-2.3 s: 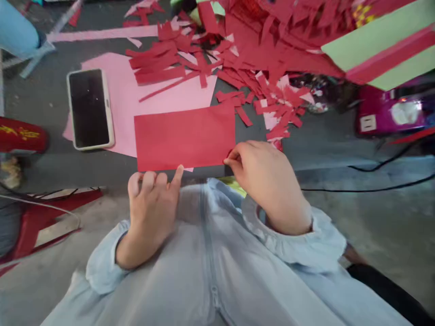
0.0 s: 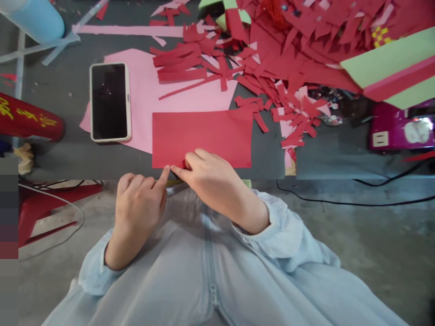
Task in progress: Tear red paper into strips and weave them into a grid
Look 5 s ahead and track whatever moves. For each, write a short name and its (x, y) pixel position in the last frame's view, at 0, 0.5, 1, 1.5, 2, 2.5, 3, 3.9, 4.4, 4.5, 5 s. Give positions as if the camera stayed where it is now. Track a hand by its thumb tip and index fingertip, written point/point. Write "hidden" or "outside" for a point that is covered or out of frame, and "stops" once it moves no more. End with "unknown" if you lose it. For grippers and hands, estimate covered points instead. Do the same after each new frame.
red paper sheet: (202, 138) (202, 138) (201, 139) (201, 139) (201, 139) (201, 139) (200, 139) (200, 139) (203, 144) (205, 150) (233, 207)
left hand: (162, 186)/(167, 169) (154, 185)/(156, 170) (156, 183)/(156, 170) (150, 184)/(153, 172) (147, 186)/(152, 169) (147, 186)/(151, 169) (148, 184)/(149, 169) (150, 184)/(152, 170) (158, 182)/(154, 157) (164, 187)/(165, 167) (168, 224)/(172, 239)
right hand: (185, 170)/(177, 173) (195, 169)/(187, 173) (230, 174)/(213, 168) (265, 175)/(244, 169) (268, 174)/(246, 169) (268, 174)/(246, 169) (267, 172)/(243, 170) (211, 167)/(201, 160) (214, 169)/(208, 171) (221, 174)/(213, 180) (267, 241)/(265, 240)

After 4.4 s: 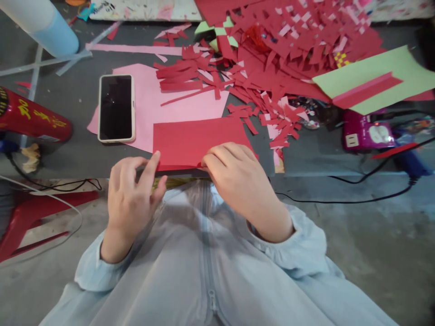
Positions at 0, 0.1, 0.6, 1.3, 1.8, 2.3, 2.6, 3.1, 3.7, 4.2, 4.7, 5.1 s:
red paper sheet: (201, 143) (203, 147) (228, 189) (214, 183) (204, 169) (203, 169) (203, 170) (202, 170) (204, 175) (207, 185) (207, 188) (205, 185)
left hand: (160, 178)/(157, 155) (166, 182)/(166, 163) (171, 208)/(175, 219) (192, 183)/(187, 186) (181, 147)/(184, 144) (185, 147)/(193, 143) (186, 148)/(190, 150) (179, 161)/(187, 154) (165, 161)/(173, 165) (173, 178)/(182, 188) (186, 187)/(186, 170) (185, 175)/(186, 175)
right hand: (211, 165)/(206, 168) (218, 168)/(211, 174) (258, 217)/(257, 220) (231, 180)/(232, 183) (218, 139)/(210, 143) (215, 142)/(207, 144) (223, 143)/(211, 146) (219, 146)/(210, 152) (218, 150)/(211, 149) (196, 167)/(191, 164) (193, 169)/(192, 172) (196, 169)/(193, 174)

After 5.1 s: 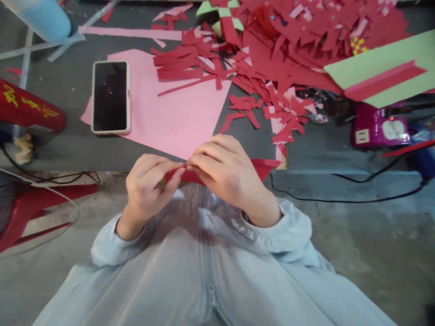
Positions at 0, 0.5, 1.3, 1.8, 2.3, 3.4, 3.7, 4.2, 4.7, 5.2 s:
red paper sheet: (200, 180) (198, 185) (182, 187) (180, 175) (181, 187) (196, 189) (195, 186) (196, 187) (198, 179) (214, 175)
left hand: (181, 170)/(182, 170) (180, 174)/(182, 174) (149, 179)/(148, 178) (141, 172)/(139, 174) (136, 170)/(133, 171) (201, 179)/(202, 175) (193, 174)/(192, 181) (195, 178)/(193, 186) (191, 174)/(193, 181) (205, 173)/(207, 178)
right hand: (192, 163)/(189, 168) (189, 166)/(185, 172) (216, 167)/(217, 172) (212, 178)/(212, 172) (234, 163)/(210, 162) (222, 176)/(207, 183) (213, 185)/(204, 171) (204, 177)/(201, 179) (232, 161)/(228, 167) (219, 158)/(222, 158)

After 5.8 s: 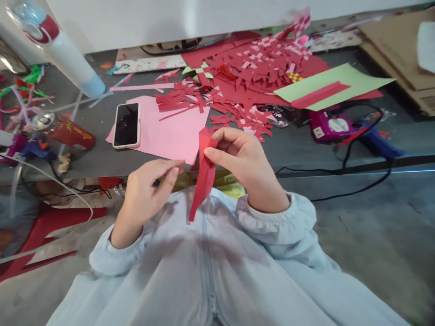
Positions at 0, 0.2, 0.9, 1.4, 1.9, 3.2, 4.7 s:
red paper sheet: (204, 174) (206, 195) (189, 189) (193, 178) (192, 175) (188, 178) (188, 175)
left hand: (175, 171)/(185, 165) (183, 172)/(194, 148) (194, 151)/(195, 156) (195, 144)/(197, 149) (195, 142)/(197, 147) (196, 155)/(188, 161) (189, 151)/(179, 162)
right hand: (200, 152)/(212, 151) (201, 182)/(210, 170) (197, 154)/(201, 151) (195, 142)/(200, 146) (199, 143)/(204, 145) (199, 150)/(202, 151) (196, 150)/(199, 153)

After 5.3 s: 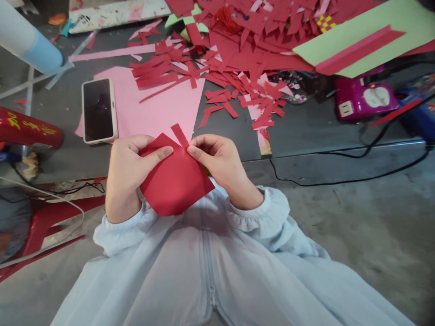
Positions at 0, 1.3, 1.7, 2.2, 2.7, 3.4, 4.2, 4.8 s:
red paper sheet: (175, 179) (175, 182) (175, 181) (173, 180) (173, 179) (172, 167) (179, 151) (178, 148)
left hand: (171, 146)/(165, 157) (179, 159)/(157, 159) (179, 160)/(156, 162) (176, 158)/(157, 159) (172, 157)/(154, 161) (150, 141)/(145, 141) (162, 148)/(155, 145) (159, 147)/(153, 145)
right hand: (182, 151)/(189, 150) (183, 155)/(189, 156) (182, 159)/(189, 154) (184, 157)/(190, 154) (184, 163)/(188, 158) (189, 151)/(194, 151) (206, 122)/(209, 130) (206, 123)/(209, 132)

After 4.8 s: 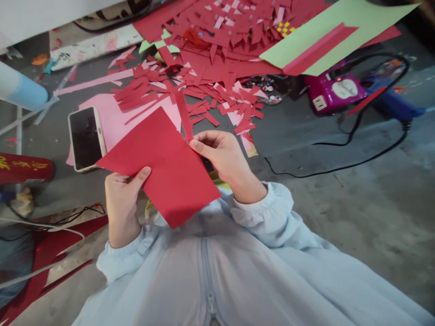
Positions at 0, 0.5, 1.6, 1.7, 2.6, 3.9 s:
red paper sheet: (167, 167) (163, 164) (156, 161) (154, 161) (149, 159) (138, 139)
right hand: (187, 142)/(193, 147) (186, 145)/(192, 149) (188, 152)/(195, 154) (189, 152)/(194, 153) (188, 147)/(194, 153) (191, 143)/(195, 148)

